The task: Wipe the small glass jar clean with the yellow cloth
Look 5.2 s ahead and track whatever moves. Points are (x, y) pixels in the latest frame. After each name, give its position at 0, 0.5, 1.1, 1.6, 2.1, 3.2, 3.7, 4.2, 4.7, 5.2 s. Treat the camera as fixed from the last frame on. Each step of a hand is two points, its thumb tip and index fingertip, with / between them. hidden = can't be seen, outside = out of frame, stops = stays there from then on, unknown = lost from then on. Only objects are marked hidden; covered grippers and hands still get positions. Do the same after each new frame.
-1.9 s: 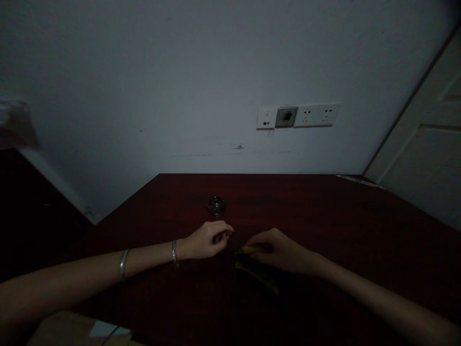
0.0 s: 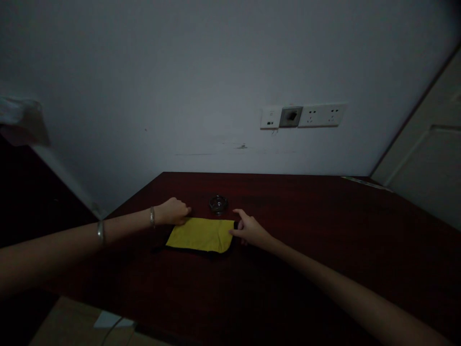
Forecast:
yellow cloth with black trim: (202, 235) (207, 228) (207, 228) (207, 228) (207, 228) (184, 233) (199, 224) (205, 216) (209, 215) (207, 213)
left hand: (186, 221)/(186, 217) (258, 214)/(263, 207) (273, 210)/(268, 200) (271, 210)/(268, 201) (272, 213)/(270, 204) (175, 226)/(187, 211) (190, 217)/(193, 217) (198, 206)/(204, 202) (197, 191)/(205, 190) (205, 188)/(213, 191)
right hand: (230, 232)/(231, 213) (275, 206)/(274, 197) (277, 209)/(275, 201) (277, 209)/(275, 201) (278, 209)/(274, 203) (226, 227)/(220, 222) (239, 210)/(234, 212) (235, 200)/(230, 200) (225, 190)/(227, 187) (218, 188)/(219, 188)

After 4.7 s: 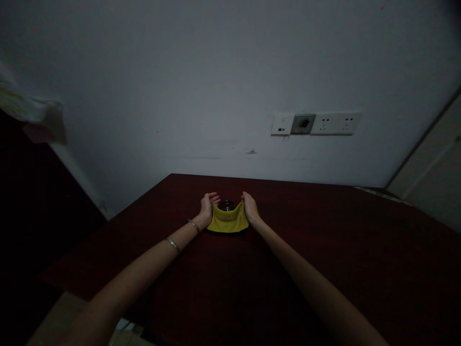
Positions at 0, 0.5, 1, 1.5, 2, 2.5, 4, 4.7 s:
yellow cloth with black trim: (228, 221) (228, 222) (229, 223) (253, 223) (288, 236) (285, 239) (279, 239) (302, 253)
small glass jar: (228, 207) (227, 207) (230, 206) (255, 203) (296, 213) (296, 215) (304, 222) (304, 222)
left hand: (210, 195)/(217, 194) (217, 193)/(225, 195) (220, 193)/(227, 194) (243, 187)/(251, 188) (276, 196)/(286, 197) (275, 201)/(283, 203) (265, 210)/(266, 206) (286, 251)/(289, 250)
right hand: (238, 195)/(240, 192) (231, 193)/(231, 192) (238, 191)/(230, 193) (266, 187)/(255, 189) (305, 196)/(290, 195) (299, 200)/(285, 200) (300, 214)/(297, 206) (320, 224)/(309, 208)

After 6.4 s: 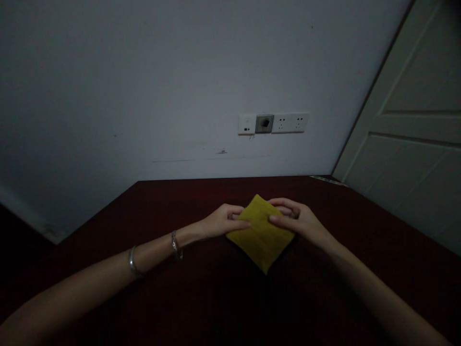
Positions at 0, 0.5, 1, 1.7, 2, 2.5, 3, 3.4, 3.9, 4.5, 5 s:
yellow cloth with black trim: (261, 233) (257, 205) (261, 208) (257, 203) (249, 210) (244, 212) (243, 213) (245, 216) (244, 215) (253, 200) (246, 209)
left hand: (254, 227)/(257, 221) (246, 203)/(249, 200) (249, 208)/(250, 195) (246, 226)/(240, 197) (253, 229)/(244, 197) stops
right hand: (271, 218)/(265, 206) (270, 210)/(265, 198) (284, 211)/(268, 200) (269, 205)/(254, 198) (261, 215)/(247, 218) (256, 216)/(246, 224) (253, 215)/(250, 220) (254, 219)/(250, 222) (252, 221)/(246, 221) (266, 200)/(247, 200) (261, 215)/(247, 216)

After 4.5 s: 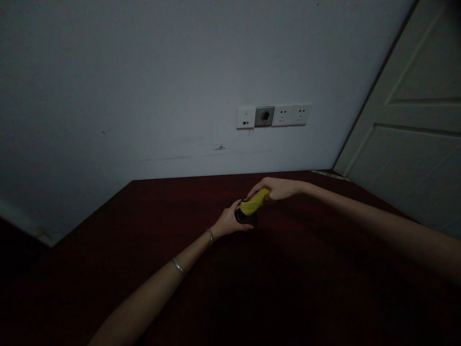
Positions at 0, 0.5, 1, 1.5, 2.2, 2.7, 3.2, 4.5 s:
yellow cloth with black trim: (254, 201) (246, 210) (243, 211) (252, 207) (267, 200) (249, 191) (226, 183) (249, 202)
left hand: (252, 229)/(243, 200) (251, 229)/(244, 200) (251, 230)/(244, 201) (252, 230)/(243, 201) (243, 211)/(232, 190) (244, 197)/(244, 185) (228, 185)/(226, 174) (241, 208)/(251, 196)
right hand: (268, 200)/(247, 200) (262, 217)/(248, 218) (258, 219)/(244, 223) unknown

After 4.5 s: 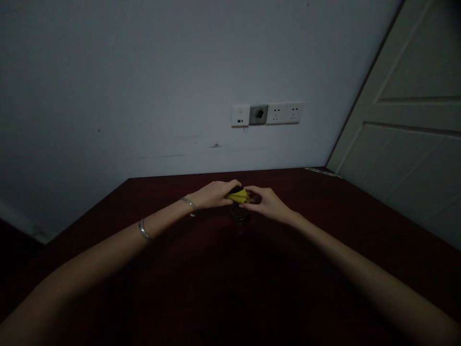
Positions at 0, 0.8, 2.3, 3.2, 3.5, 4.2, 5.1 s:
yellow cloth with black trim: (238, 196) (235, 211) (235, 209) (234, 209) (238, 207) (235, 212) (233, 210)
left hand: (231, 202)/(241, 191) (235, 223)/(241, 214) (237, 210)/(240, 207) (242, 209)/(236, 212) (236, 207)/(246, 207) (240, 214)/(244, 214) (241, 216)/(234, 215)
right hand: (244, 206)/(240, 191) (252, 213)/(241, 214) (241, 226)/(243, 203) stops

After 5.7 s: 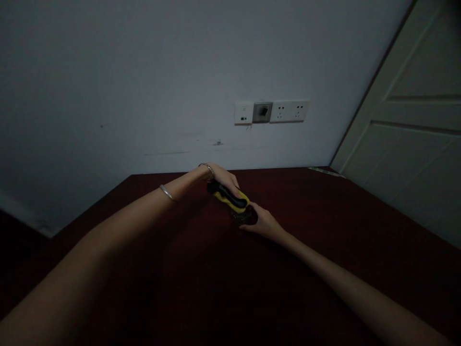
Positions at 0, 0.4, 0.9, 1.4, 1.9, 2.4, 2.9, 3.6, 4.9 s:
yellow cloth with black trim: (230, 196) (230, 175) (253, 178) (256, 188) (266, 189) (244, 202) (235, 209) (236, 212) (245, 202)
left hand: (241, 199)/(237, 203) (236, 175)/(241, 171) (251, 189)/(254, 173) (258, 194)/(257, 188) (247, 196)/(243, 190) (245, 229)/(238, 194) (245, 226)/(238, 200) stops
right hand: (242, 227)/(244, 202) (247, 223)/(252, 191) (253, 180)/(250, 181) (260, 182)/(261, 183) (262, 182)/(260, 177) (249, 206)/(245, 199) (245, 211)/(235, 212) (240, 211)/(240, 215) (240, 201)/(238, 202)

